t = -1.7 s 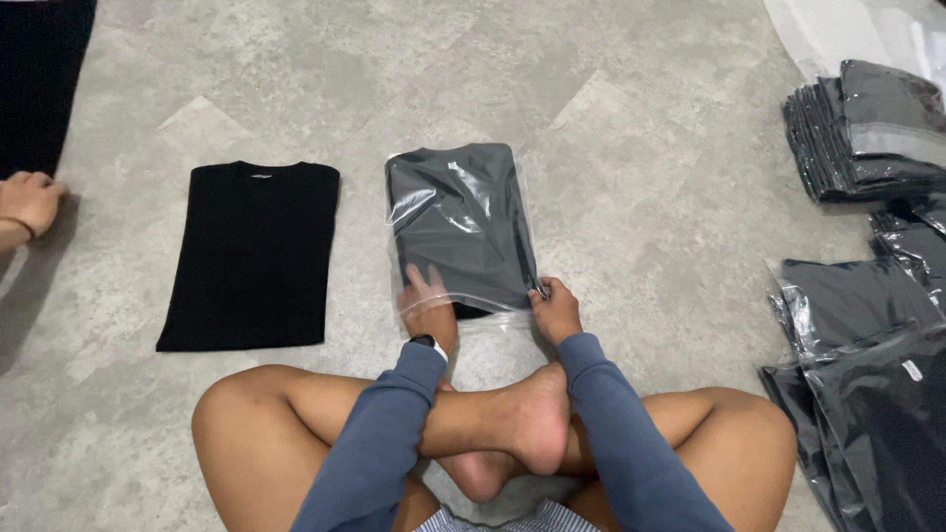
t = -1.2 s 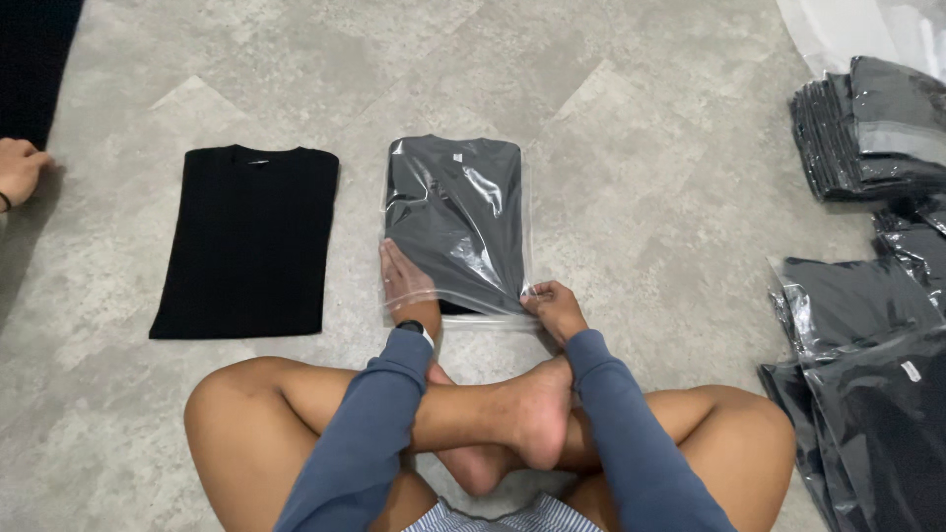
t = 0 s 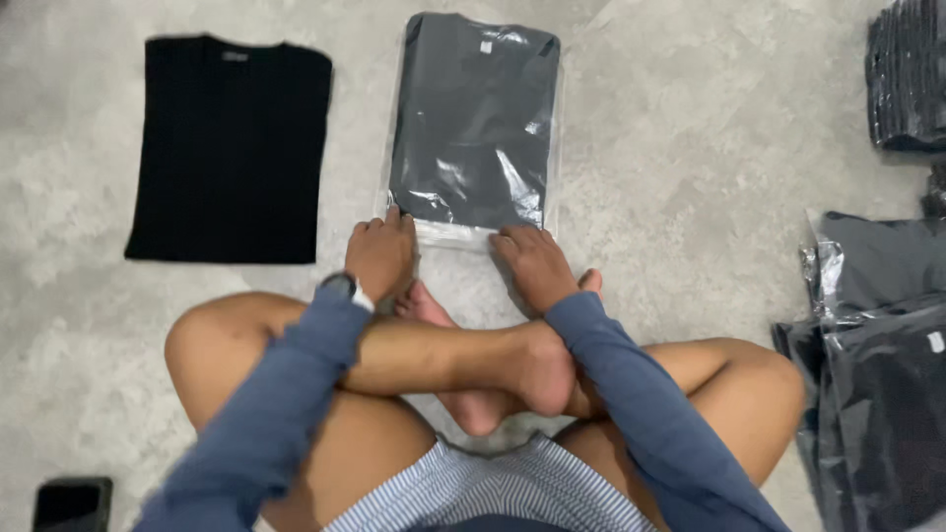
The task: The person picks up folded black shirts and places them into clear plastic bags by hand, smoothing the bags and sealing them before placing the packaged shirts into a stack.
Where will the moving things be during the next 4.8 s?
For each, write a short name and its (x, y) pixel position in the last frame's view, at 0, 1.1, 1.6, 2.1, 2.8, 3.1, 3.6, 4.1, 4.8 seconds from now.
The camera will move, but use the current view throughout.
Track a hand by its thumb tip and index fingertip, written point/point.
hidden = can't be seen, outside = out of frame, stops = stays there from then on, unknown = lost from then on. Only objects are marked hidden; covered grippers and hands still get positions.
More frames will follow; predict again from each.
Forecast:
black shirt in clear plastic bag: (475, 130) (470, 134) (472, 137) (475, 142) (476, 141) (478, 140) (488, 165) (489, 131) (501, 129)
left hand: (418, 258)/(410, 230) (377, 239)/(370, 246) (385, 248)/(380, 249) (379, 240)/(376, 244) (386, 245)/(381, 247) (387, 255)/(385, 250) (448, 253)/(443, 198) (451, 264)/(447, 211) (480, 235)/(451, 186)
right hand: (513, 262)/(501, 249) (428, 263)/(424, 248) (429, 270)/(425, 249) (426, 271)/(427, 256) (527, 269)/(526, 272) (541, 269)/(553, 276) (538, 274)/(557, 243) (803, 507)/outside (704, 349)/(738, 334)

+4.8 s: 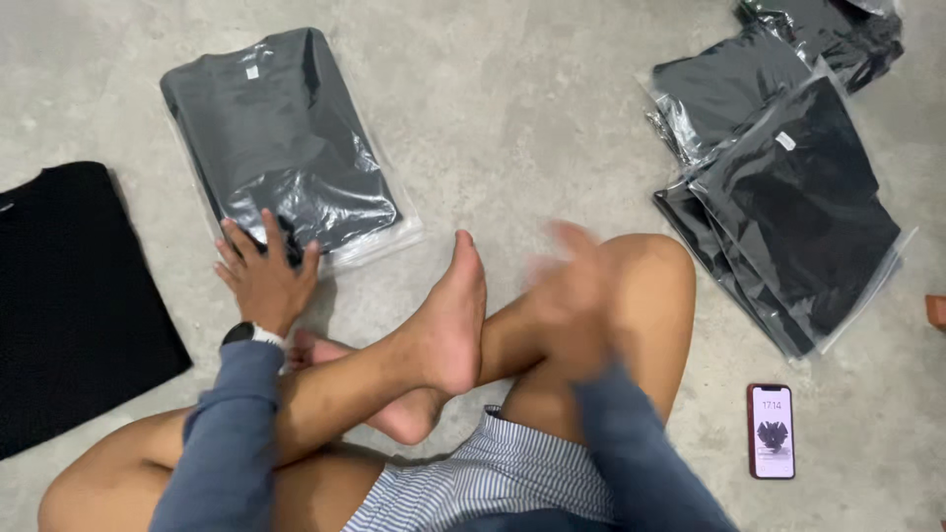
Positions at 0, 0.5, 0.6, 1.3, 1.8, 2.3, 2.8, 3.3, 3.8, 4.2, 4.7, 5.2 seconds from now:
black shirt in clear plastic bag: (281, 148) (298, 141) (314, 151) (330, 160) (336, 165) (307, 125) (330, 144) (332, 149) (328, 144) stops
left hand: (321, 258)/(270, 225) (288, 259)/(257, 218) (303, 253)/(267, 218) (341, 211)/(295, 173) (265, 108)/(243, 82) (241, 81)/(201, 38) (313, 274)/(305, 290) (302, 287)/(307, 297) (306, 288)/(312, 294) (306, 273)/(315, 292) (382, 238)/(403, 255) (381, 240)/(386, 251)
right hand: (533, 268)/(561, 236) (336, 257)/(342, 212) (358, 259)/(364, 215) (353, 178)/(359, 155) (324, 72)/(331, 46) (310, 35)/outside (459, 205)/(470, 205) (460, 215)/(467, 216) (459, 203)/(462, 207) (450, 207)/(455, 216) (450, 206)/(455, 213) (442, 213)/(446, 220)

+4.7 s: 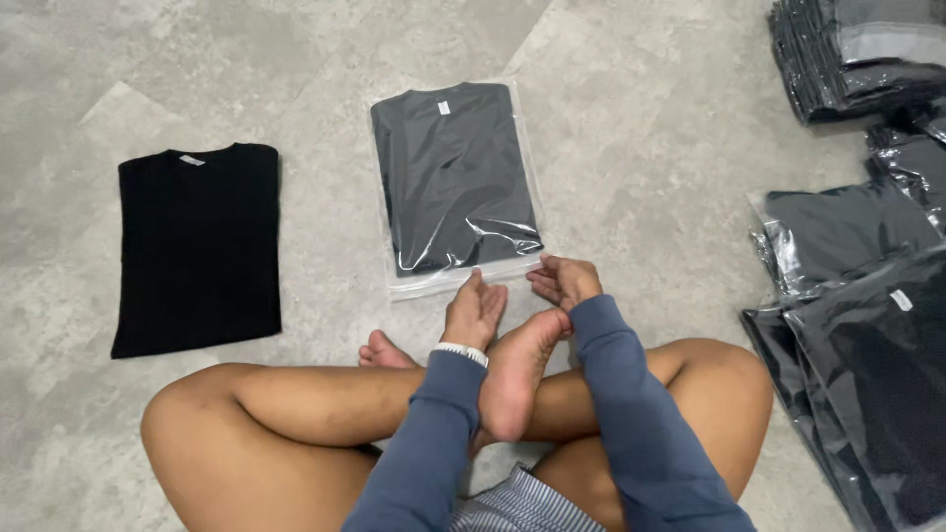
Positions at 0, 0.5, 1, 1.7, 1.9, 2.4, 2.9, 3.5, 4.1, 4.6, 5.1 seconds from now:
black shirt in clear plastic bag: (455, 183) (450, 184) (452, 184) (451, 184) (451, 184) (452, 187) (452, 192) (459, 193) (494, 204) (539, 228) outside
left hand: (478, 276)/(487, 296) (472, 277)/(471, 288) (473, 279)/(471, 292) (471, 280)/(473, 292) (470, 281)/(470, 292) (475, 276)/(474, 290) (474, 278)/(475, 290) (476, 282)/(474, 289) (402, 289)/(407, 303) (498, 245)/(505, 238) outside/(852, 246)
right hand: (542, 265)/(543, 273) (533, 270)/(533, 276) (533, 270)/(535, 277) (532, 270)/(533, 276) (532, 270)/(533, 276) (530, 264)/(532, 270) (525, 262)/(526, 270) (529, 263)/(533, 270) (579, 251)/(580, 260) (653, 211)/(668, 209) outside

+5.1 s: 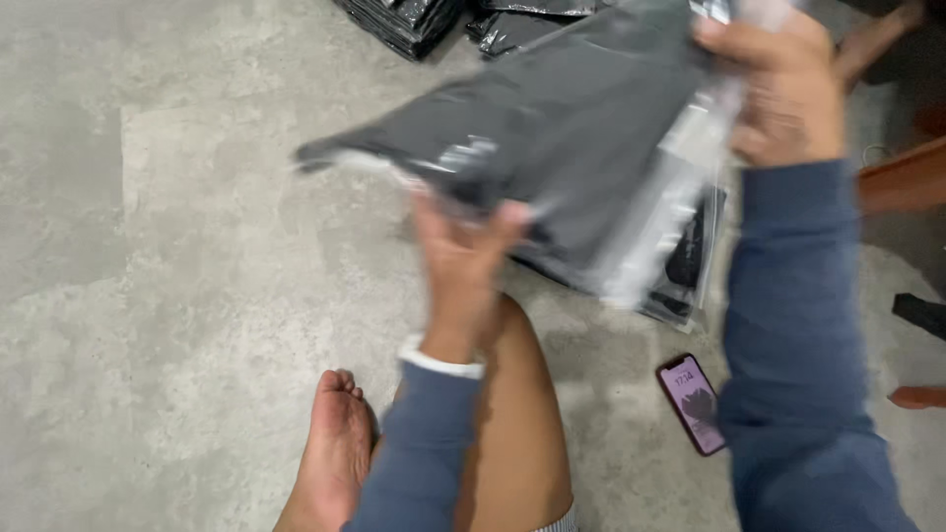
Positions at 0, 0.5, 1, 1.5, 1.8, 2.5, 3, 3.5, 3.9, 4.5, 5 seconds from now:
black shirt in clear plastic bag: (569, 140) (660, 161) (585, 185) stops
folded black shirt: hidden hidden hidden outside outside (68, 434) (103, 421) (73, 428) (63, 427) (63, 427) (66, 440)
clear plastic bag: hidden hidden hidden hidden hidden hidden hidden outside outside (288, 64) (217, 242)
left hand: (511, 222)/(426, 194) (594, 304)/(603, 288) (370, 418)/(367, 382) (343, 306)/(420, 317) outside (149, 476)/(69, 497) (186, 452)/(110, 473) (215, 385)/(156, 381) (241, 358)/(188, 344) (246, 358)/(193, 344) (209, 414)/(155, 399)
right hand: (694, 44)/(715, 35) (778, 187)/(802, 185) (565, 286)/(604, 262) (404, 349)/(399, 326) outside (196, 432)/(168, 420) (318, 315)/(314, 287) (316, 290)/(314, 270) (305, 279)/(303, 259) (338, 167)/(341, 134) (296, 319)/(293, 281)

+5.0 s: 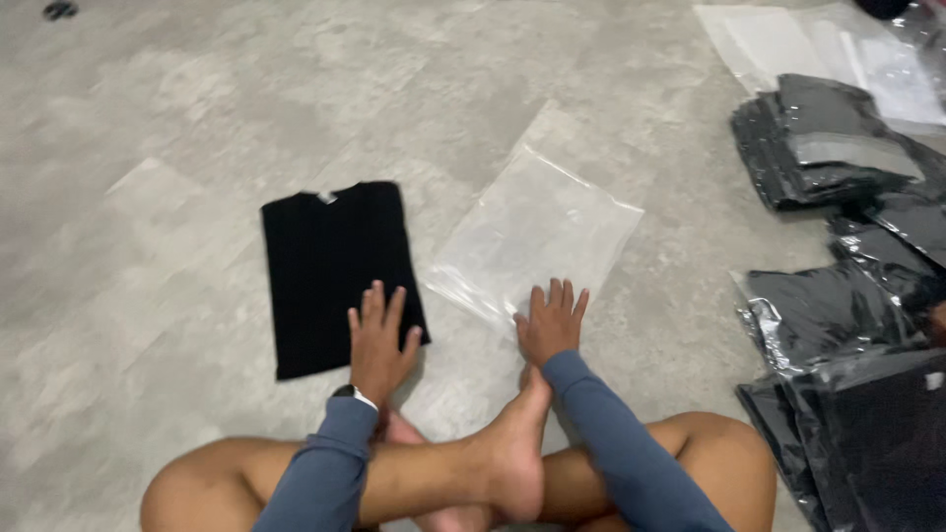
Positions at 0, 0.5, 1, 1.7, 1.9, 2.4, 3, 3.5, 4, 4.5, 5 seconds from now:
folded black shirt: (341, 276) (336, 319) (339, 317) (341, 320) (395, 333) (594, 442) (498, 413) (456, 431) (453, 368) (445, 340) (447, 321)
clear plastic bag: (535, 241) (483, 241) (483, 232) (483, 232) (483, 232) (482, 235) (414, 255) (415, 249) (434, 309) (449, 309) (457, 318)
left hand: (420, 339)/(404, 299) (391, 413)/(363, 393) (297, 346)/(266, 354) (339, 350)/(334, 284) (420, 386)/(430, 326) (447, 334)/(458, 325) (419, 346)/(418, 346) (423, 331)/(422, 331) (458, 410)/(450, 408) (373, 359)/(345, 342) (388, 347)/(375, 328)
right hand: (513, 326)/(533, 299) (487, 332)/(488, 290) (455, 321)/(456, 304) (363, 310)/(357, 280) (430, 316)/(420, 310) (619, 425)/(605, 424) (515, 405)/(519, 357) (459, 410)/(476, 362) (534, 355)/(507, 333) (452, 322)/(469, 292) (449, 307)/(450, 269)

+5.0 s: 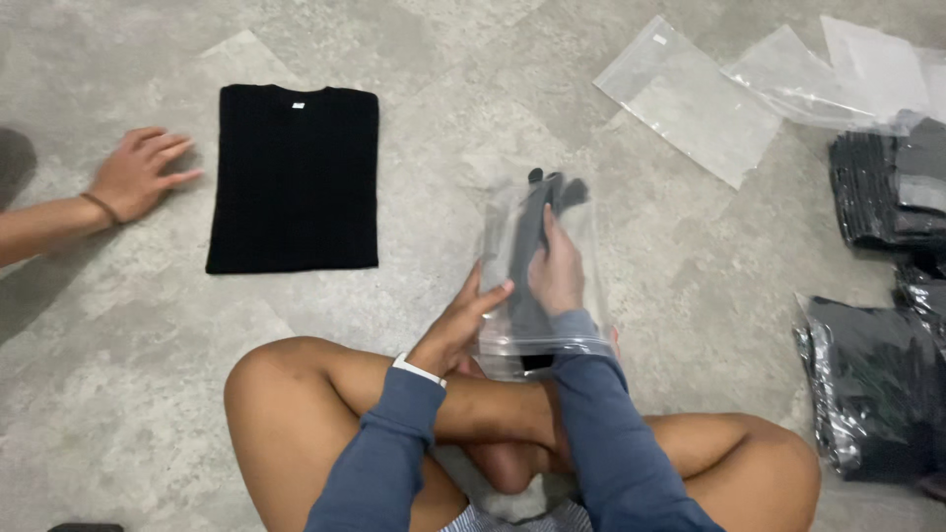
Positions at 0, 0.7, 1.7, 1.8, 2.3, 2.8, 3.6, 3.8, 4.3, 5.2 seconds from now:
folded black shirt: (532, 269) (529, 244) (510, 235) (509, 237) (517, 233) (537, 227) (528, 212) (520, 214) (514, 238) (517, 228)
clear plastic bag: (541, 269) (515, 242) (503, 238) (502, 239) (504, 237) (518, 234) (509, 227) (503, 226) (502, 245) (505, 230)
left hand: (525, 275)/(484, 257) (541, 410)/(532, 410) (500, 323)/(471, 284) (501, 324)/(468, 287) (512, 296)/(517, 250) (550, 245)/(536, 210) (536, 174)/(497, 146) (517, 191)/(500, 158) (501, 306)/(469, 262) (526, 331)/(493, 262)
right hand: (542, 256)/(550, 218) (510, 306)/(542, 290) (508, 321)/(525, 295) (496, 342)/(503, 320) (513, 339)/(507, 302) (529, 313)/(519, 281) (534, 315)/(530, 272) (528, 320)/(528, 278) (528, 342)/(533, 293) (542, 335)/(543, 285)

